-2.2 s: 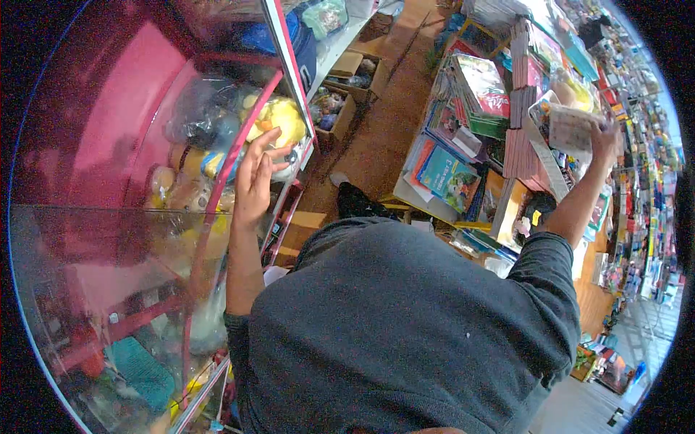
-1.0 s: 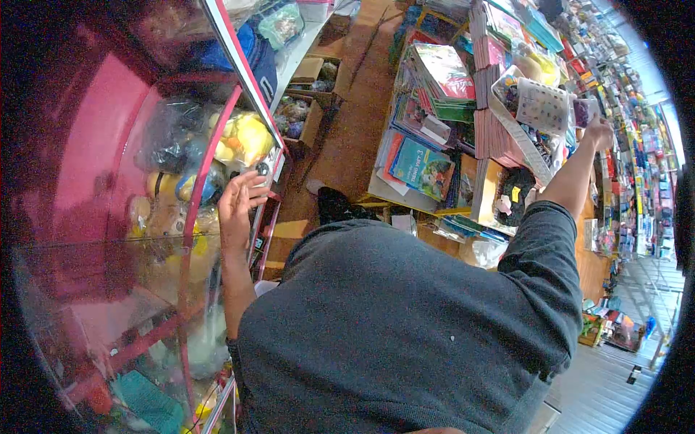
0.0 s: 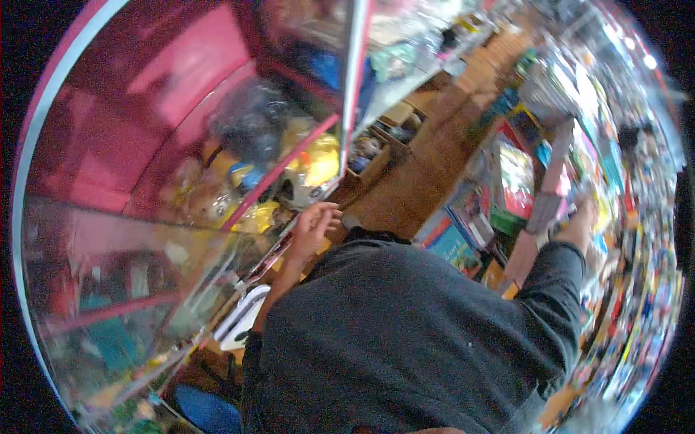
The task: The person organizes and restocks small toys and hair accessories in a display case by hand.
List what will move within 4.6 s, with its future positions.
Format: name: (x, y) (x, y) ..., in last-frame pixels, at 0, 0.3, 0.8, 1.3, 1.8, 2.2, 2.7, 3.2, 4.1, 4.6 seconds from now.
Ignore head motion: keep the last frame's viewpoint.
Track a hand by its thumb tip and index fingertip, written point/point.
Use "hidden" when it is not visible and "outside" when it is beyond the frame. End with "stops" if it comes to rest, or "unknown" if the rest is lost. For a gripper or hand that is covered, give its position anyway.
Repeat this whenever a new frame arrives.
small clear packet with purple item: (583, 195) (587, 196) (589, 188) (497, 100) (276, 110) (246, 143) (217, 180) hidden hidden hidden
sliding glass door panel: (119, 293) (119, 293) (119, 293) (119, 293) (119, 293) (119, 293) (119, 293) (119, 293) (144, 271) (128, 262)
left hand: (329, 210)/(337, 207) (323, 219)/(328, 215) (309, 238)/(314, 235) (302, 255)/(306, 253) (289, 252)/(293, 249) (297, 253)/(297, 250) (292, 246)/(293, 242) (296, 230)/(297, 228) (286, 236)/(288, 237) (272, 261)/(274, 259)
right hand: (585, 196)/(587, 200) (574, 175)/(577, 177) (583, 158)/(592, 163) (501, 113)/(504, 105) (286, 129)/(281, 111) unknown

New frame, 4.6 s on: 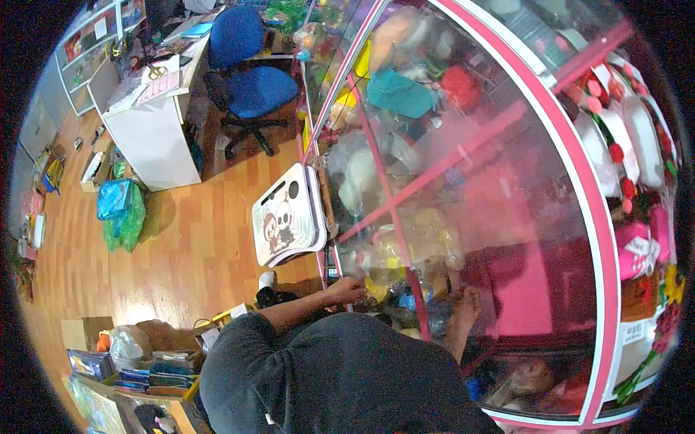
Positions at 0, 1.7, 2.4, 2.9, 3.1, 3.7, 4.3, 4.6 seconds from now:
sliding glass door panel: (445, 179) (392, 159) (405, 181) (412, 189) (410, 186) (413, 174) (383, 138) (402, 123)
left hand: (365, 291)/(361, 291) (278, 207)/(276, 213) (235, 232)/(232, 234) (239, 291)/(242, 275) (241, 291)/(248, 274) (231, 265)/(235, 255) (176, 213)/(177, 212) (175, 199)/(177, 198)
right hand: (463, 290)/(465, 287) (475, 254)/(474, 256) (475, 252)/(473, 253) (476, 252)/(475, 250) (470, 252)/(470, 252) (472, 252)/(471, 255) (417, 273)/(421, 286) (422, 271)/(427, 279)

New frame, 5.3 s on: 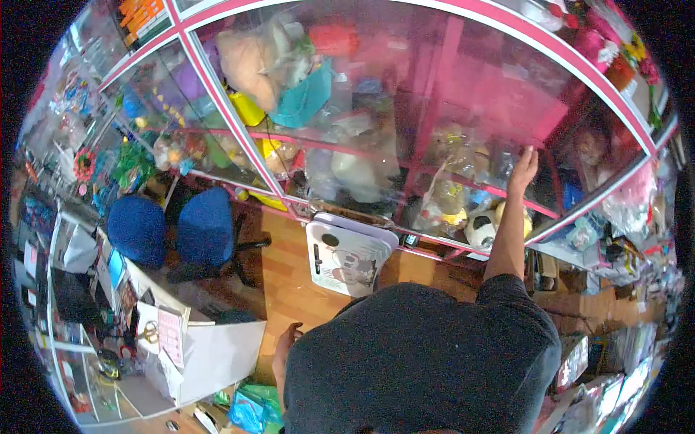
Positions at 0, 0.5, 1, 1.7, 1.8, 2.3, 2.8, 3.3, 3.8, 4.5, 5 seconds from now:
sliding glass door panel: (396, 114) (405, 118) (397, 121) (406, 130) (415, 128) (420, 148) (443, 151) (470, 157) (483, 155) (466, 130) (483, 131)
sliding glass door panel: (331, 109) (331, 109) (331, 109) (331, 109) (331, 109) (331, 109) (331, 109) (331, 109) (331, 109) (354, 101) (393, 114)
left hand: (305, 340)/(301, 327) (351, 289)/(349, 280) (357, 283)/(354, 276) (284, 147)/(282, 147) (284, 130)/(283, 130) (296, 118)/(290, 124) (330, 120)/(321, 125) (373, 130)/(360, 136) (381, 135)/(367, 137) (287, 113)/(276, 116) (306, 113)/(287, 115)
right hand: (529, 148)/(523, 147) (521, 146)/(504, 148) (516, 145)/(507, 148) (524, 141)/(514, 143) (526, 141)/(518, 148) (525, 146)/(518, 155) (551, 160)/(543, 164) (575, 174)/(572, 181) (575, 183)/(578, 187) (549, 207)/(552, 213) (518, 197)/(525, 203)

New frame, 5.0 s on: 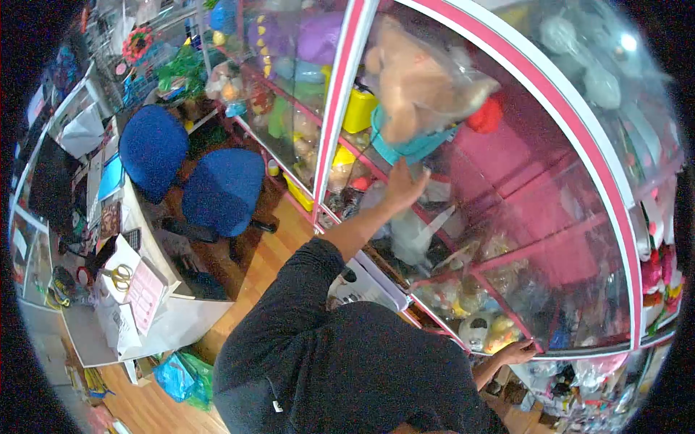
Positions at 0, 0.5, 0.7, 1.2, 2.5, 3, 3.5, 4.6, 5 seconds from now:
sliding glass door panel: (532, 260) (532, 275) stops
sliding glass door panel: (483, 212) (515, 243) (521, 249) (526, 275) stops
beige plush toy in plastic bag: (421, 87) (421, 87) (421, 87) (407, 75) (411, 359) outside outside outside outside
left hand: (427, 173)/(402, 156) (452, 210)/(433, 184) (459, 220)/(446, 197) (466, 106)/(441, 52) (366, 426)/(387, 427) outside outside outside outside
right hand: (533, 338)/(533, 342) (526, 305)/(528, 310) (522, 316)/(524, 320) (500, 348)/(504, 352) (439, 392)/(434, 371) outside outside outside outside

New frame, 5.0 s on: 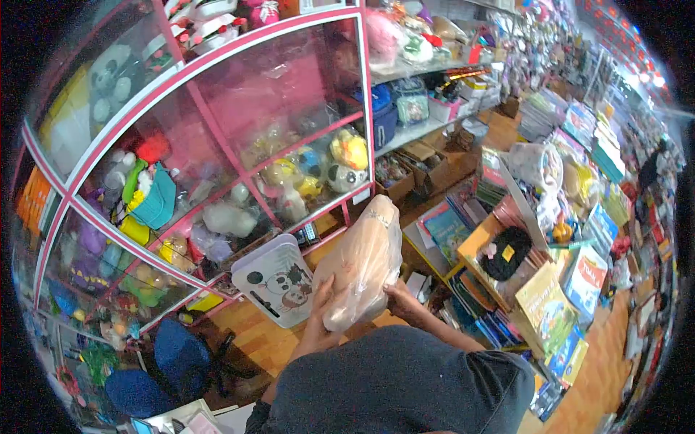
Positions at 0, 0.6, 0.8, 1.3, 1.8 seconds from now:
beige plush toy in plastic bag: (361, 266) (356, 250) (360, 251) (356, 252) (334, 282)
left hand: (351, 318)/(346, 291) (363, 312)/(347, 278) (367, 305)/(350, 270) (368, 306)/(345, 273) (355, 325)/(324, 291)
right hand: (383, 285)/(377, 273) (388, 266)/(378, 258) stops

